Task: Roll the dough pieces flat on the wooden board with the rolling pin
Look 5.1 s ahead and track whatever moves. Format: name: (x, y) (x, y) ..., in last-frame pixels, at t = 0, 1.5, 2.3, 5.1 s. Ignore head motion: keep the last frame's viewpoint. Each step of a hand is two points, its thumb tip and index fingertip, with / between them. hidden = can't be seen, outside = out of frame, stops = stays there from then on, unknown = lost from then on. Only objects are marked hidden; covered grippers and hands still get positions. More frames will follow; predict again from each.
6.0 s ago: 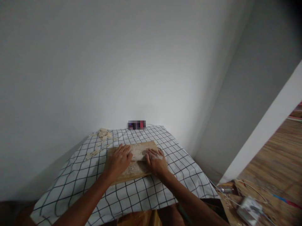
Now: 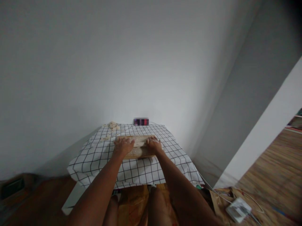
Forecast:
right hand: (148, 141)/(147, 142) (146, 135)/(147, 136) (145, 131)/(146, 132) (146, 137)/(146, 139)

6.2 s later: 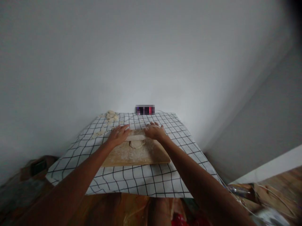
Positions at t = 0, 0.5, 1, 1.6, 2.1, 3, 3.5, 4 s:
left hand: (128, 130)/(129, 125) (127, 132)/(129, 126) (128, 131)/(130, 125) (127, 133)/(128, 127) (127, 132)/(128, 126) (125, 136)/(127, 129) (127, 130)/(128, 126) (129, 127)/(129, 125)

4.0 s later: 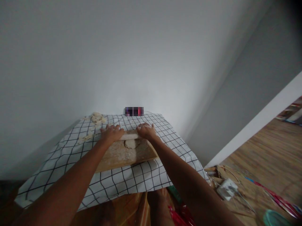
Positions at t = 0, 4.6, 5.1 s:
wooden rolling pin: (129, 136) (133, 138) (134, 144)
left hand: (122, 129)/(121, 127) (125, 136)/(123, 135) (122, 144)/(125, 143)
right hand: (138, 127)/(138, 128) (142, 134)/(143, 135) (145, 143)/(144, 143)

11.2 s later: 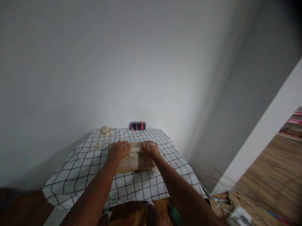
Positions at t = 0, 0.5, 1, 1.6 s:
left hand: (128, 145)/(128, 146) (127, 146)/(129, 144) (128, 145)/(130, 142) (130, 142)/(131, 140)

